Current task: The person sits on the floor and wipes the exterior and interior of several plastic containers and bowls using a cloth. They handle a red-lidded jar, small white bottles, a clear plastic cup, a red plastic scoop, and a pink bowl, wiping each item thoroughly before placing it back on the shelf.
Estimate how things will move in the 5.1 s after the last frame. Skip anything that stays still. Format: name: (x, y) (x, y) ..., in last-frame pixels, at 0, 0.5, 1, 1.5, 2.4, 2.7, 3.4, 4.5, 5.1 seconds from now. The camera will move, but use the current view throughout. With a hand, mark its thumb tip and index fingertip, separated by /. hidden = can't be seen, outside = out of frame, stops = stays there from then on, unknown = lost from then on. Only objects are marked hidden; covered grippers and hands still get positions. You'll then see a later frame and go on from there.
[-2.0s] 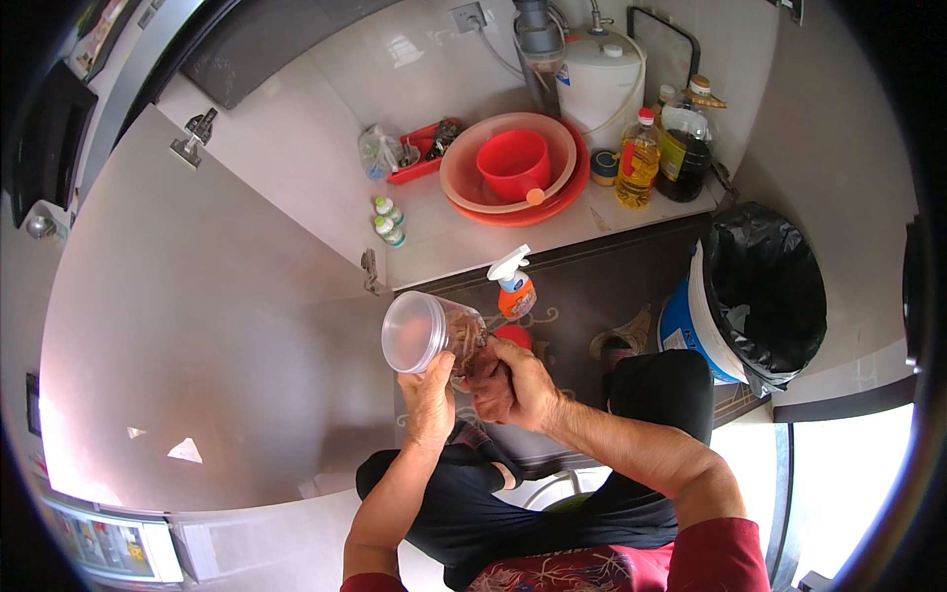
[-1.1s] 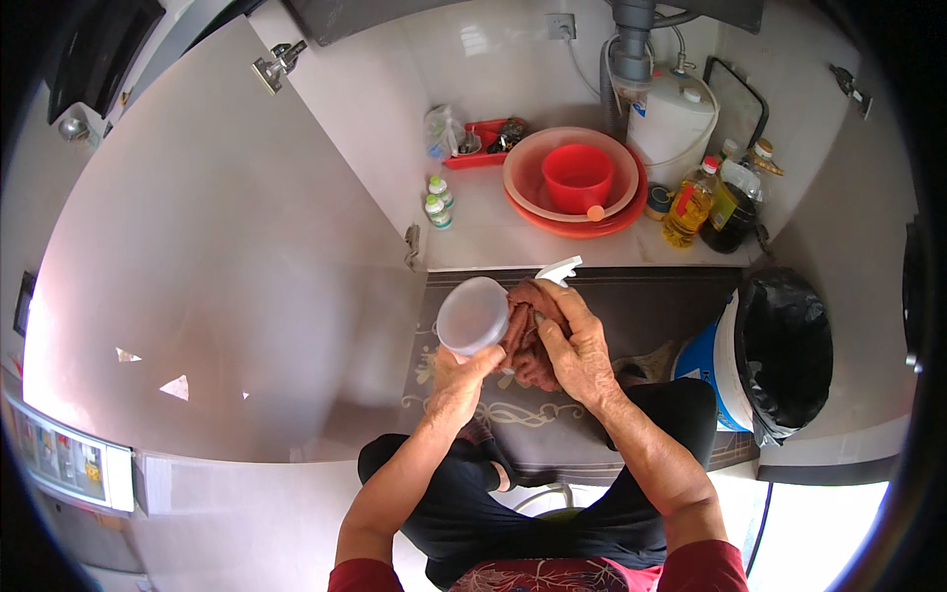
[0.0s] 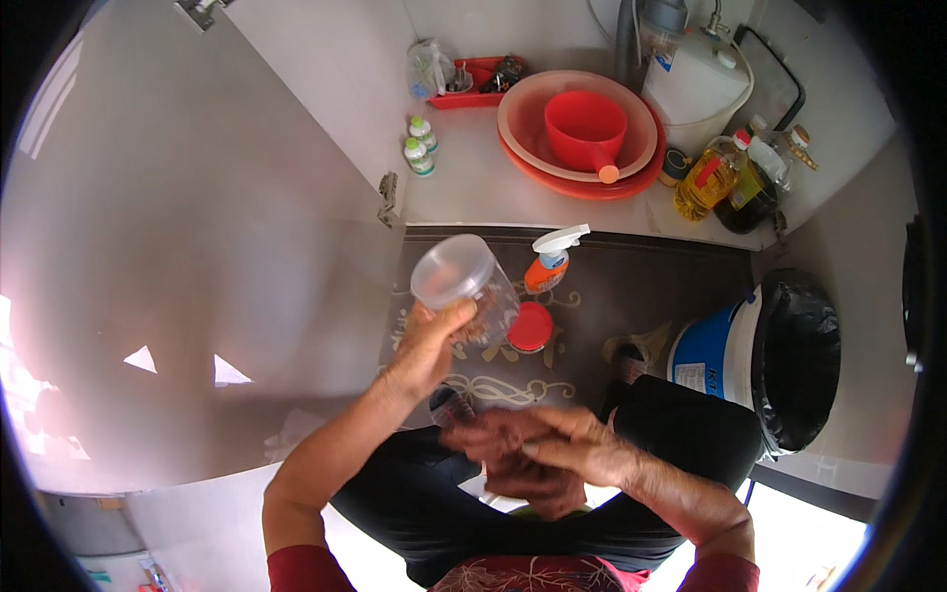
small clear plastic container: (465, 287) (464, 219) (463, 164) (455, 151) stops
brown cloth: (518, 462) (535, 449) (556, 380) (559, 363) (554, 398) (578, 386) (551, 311) (571, 287) (575, 307)
red-lidded jar: (528, 327) (528, 327) (528, 327) (528, 327) (529, 327) (528, 336) (569, 381) (523, 332) (547, 355)
left hand: (471, 309)/(466, 278) (481, 236)/(455, 232) (484, 184)/(451, 192) (471, 162)/(437, 173) (531, 371)/(518, 314) (532, 380)/(518, 324) (556, 408)/(543, 317) (549, 349)/(492, 270) (517, 389)/(450, 274)
right hand: (528, 450)/(504, 424) (558, 453)/(531, 424) (580, 400)/(560, 367) (586, 384)/(570, 353) (566, 405)/(552, 370) (585, 382)/(579, 348) (571, 319)/(560, 302) (555, 344)/(578, 290) (577, 277)/(562, 260)

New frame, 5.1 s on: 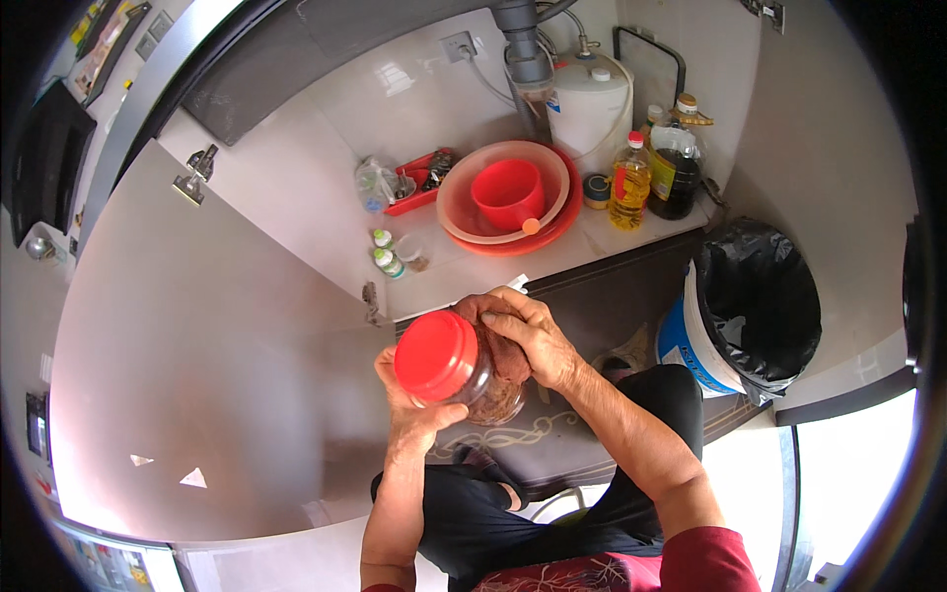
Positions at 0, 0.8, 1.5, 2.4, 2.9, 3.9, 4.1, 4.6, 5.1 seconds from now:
brown cloth: (497, 337) (511, 347) (450, 366) (438, 364) (506, 355) (504, 356) (499, 350) (489, 404) (492, 346)
red-lidded jar: (459, 369) (467, 394) (387, 363) (402, 345) (449, 380) (445, 365) (442, 346) (456, 362) (494, 402)
left hand: (466, 405)/(405, 342) (474, 433)/(439, 344) (388, 383)/(366, 333) (399, 368)/(378, 322) (462, 431)/(409, 342) (401, 398)/(402, 329) (399, 356)/(369, 318) (453, 397)/(422, 332) (436, 454)/(434, 360)
right hand: (487, 316)/(478, 308) (477, 311)/(466, 321) (462, 397)/(460, 348) (462, 395)/(446, 358) (474, 311)/(464, 312) (491, 324)/(468, 323) (491, 326)/(478, 313) (479, 373)/(478, 333) (467, 359)/(450, 330)

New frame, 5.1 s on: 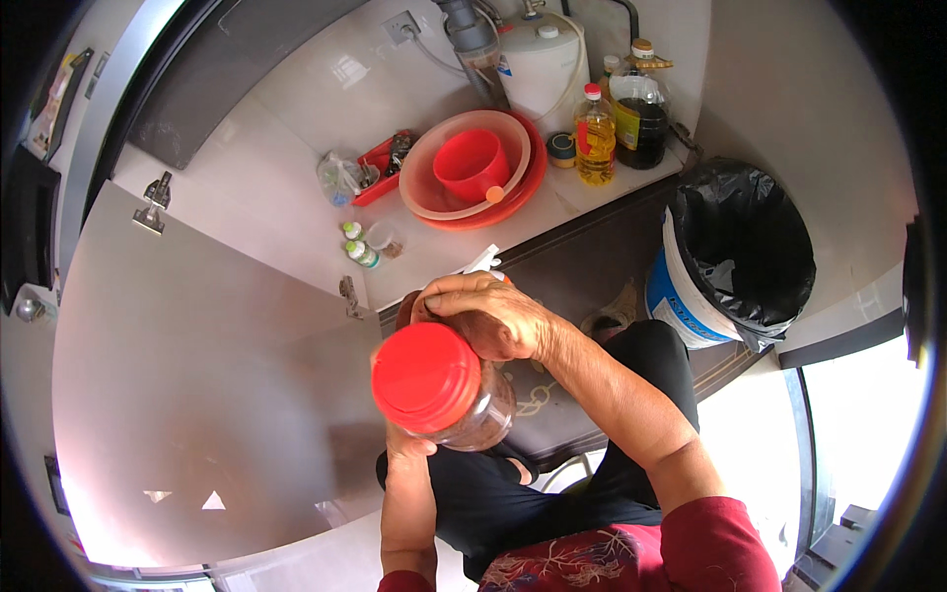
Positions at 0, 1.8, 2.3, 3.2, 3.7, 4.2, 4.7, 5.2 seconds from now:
brown cloth: (462, 323) (485, 310) (481, 398) (513, 319) (461, 342) (512, 311) (460, 340) (486, 342)
red-lidded jar: (442, 388) (409, 336) (396, 324) (524, 367) (487, 337) (500, 369) (407, 337) (395, 324)
left hand: (418, 442)/(408, 345) (364, 378)/(365, 311) (431, 334)/(360, 314) (541, 380)/(499, 332) (515, 375)/(432, 321) (535, 411)/(450, 324) (438, 357)/(398, 322) (421, 351)/(364, 317)
right hand: (438, 340)/(416, 313) (484, 296)/(463, 288) (474, 395)/(463, 399) (504, 298)/(511, 294) (479, 389)/(467, 362) (502, 287)/(498, 303) (461, 348)/(465, 299) (490, 292)/(457, 304)

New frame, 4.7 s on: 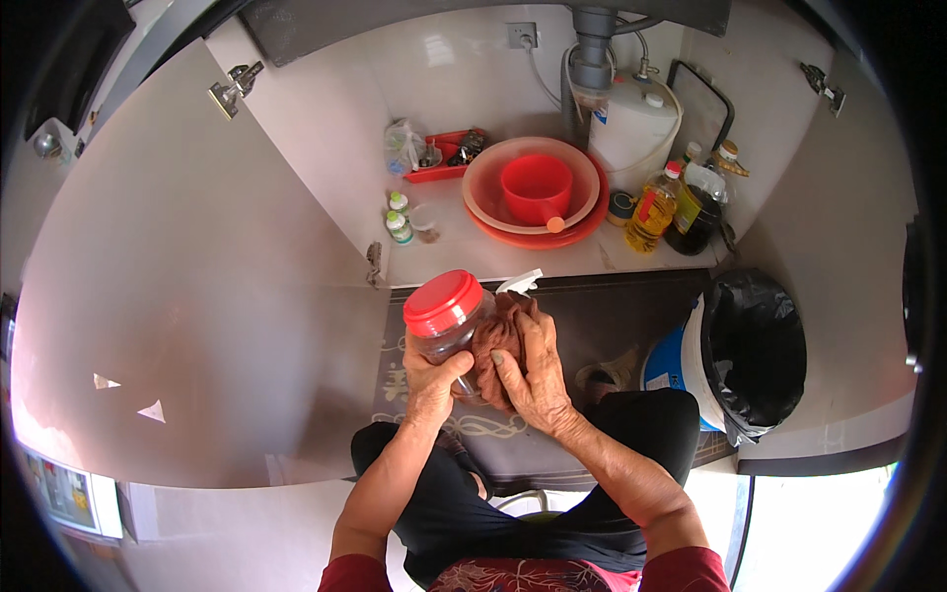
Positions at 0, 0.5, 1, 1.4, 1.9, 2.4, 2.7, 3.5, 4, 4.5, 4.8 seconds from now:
brown cloth: (499, 346) (521, 356) (534, 367) (530, 390) (517, 403) (477, 443) (489, 435) (506, 383) (513, 374) stops
red-lidded jar: (451, 326) (449, 310) (472, 352) (471, 401) (448, 404) (438, 377) (431, 299) (409, 243) (402, 239) (404, 231) (404, 231)
left hand: (474, 356)/(440, 307) (464, 344)/(411, 291) (471, 388)/(422, 313) (477, 435)/(430, 374) (457, 408)/(421, 390) (446, 375)/(408, 365) (447, 319)/(410, 287) (420, 257)/(389, 226) (408, 247)/(384, 219) (460, 291)/(446, 255) (529, 342)/(515, 302)
right hand: (498, 354)/(517, 311) (546, 312)/(503, 312) (532, 327)/(512, 323) (517, 362)/(508, 362) (498, 400)/(515, 370) (473, 450)/(474, 417) (485, 460)/(483, 430) (503, 406)/(502, 378) (511, 396)/(510, 368) (512, 401)/(512, 371) (518, 404)/(518, 372)

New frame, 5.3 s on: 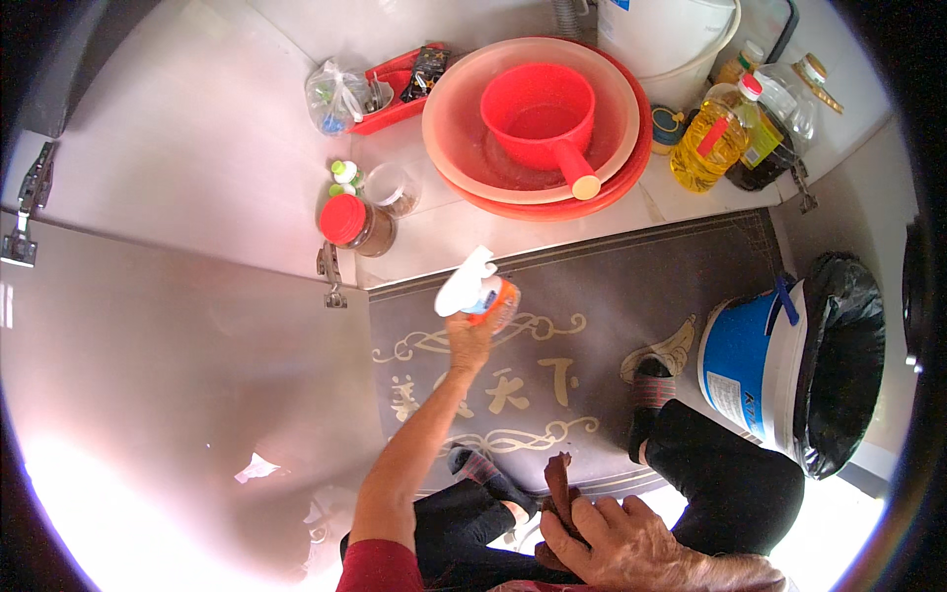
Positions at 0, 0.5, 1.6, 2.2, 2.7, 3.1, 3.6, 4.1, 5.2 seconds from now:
brown cloth: (558, 511) (572, 482) (570, 484) (607, 489) (725, 435) (676, 457) (699, 326) (711, 468) (583, 445)
orange spray bottle: (484, 296) (384, 218) (370, 204) stops
red plastic scoop: (539, 115) (539, 115) (539, 115) (544, 91) (630, 270) (669, 378) (603, 436) (576, 447) (611, 470)
left hand: (500, 307)/(487, 289) (408, 220)/(386, 212) (478, 200)/(441, 187) (551, 157)/(521, 136) (564, 414)/(561, 377) (594, 523)/(592, 475) (551, 546)/(550, 503) (567, 529)/(556, 510) (514, 473)/(529, 444)
right hand: (560, 545)/(556, 512) (568, 526)/(568, 485) (568, 531)/(571, 494) (594, 536)/(602, 498) (668, 474)/(738, 438) (642, 493)/(681, 466) (731, 322)/(689, 295) (720, 491)/(686, 432) (578, 499)/(573, 463)

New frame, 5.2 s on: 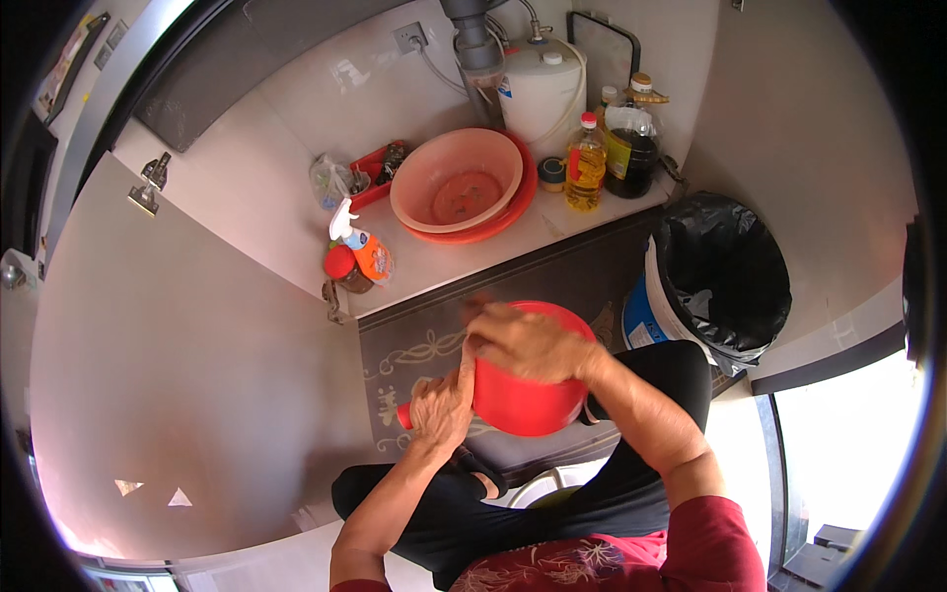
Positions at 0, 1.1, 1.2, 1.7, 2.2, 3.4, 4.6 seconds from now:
brown cloth: (479, 314) (442, 347) (450, 338) (556, 282) (488, 310) (469, 377) (497, 337)
red plastic scoop: (530, 373) (500, 303) (513, 298) (514, 325) (417, 286) (392, 267) (416, 296)
left hand: (464, 393)/(463, 351) (490, 379)/(477, 346) (496, 379)/(490, 344) (510, 385)/(493, 366) (445, 326)/(472, 328) (417, 321)/(448, 301) (434, 339)/(474, 363)
right hand: (487, 353)/(481, 335) (463, 382)/(450, 357) (461, 371)/(448, 346) (542, 237)/(529, 240) (512, 274)/(484, 279) (459, 392)/(467, 361) (499, 295)/(492, 289)

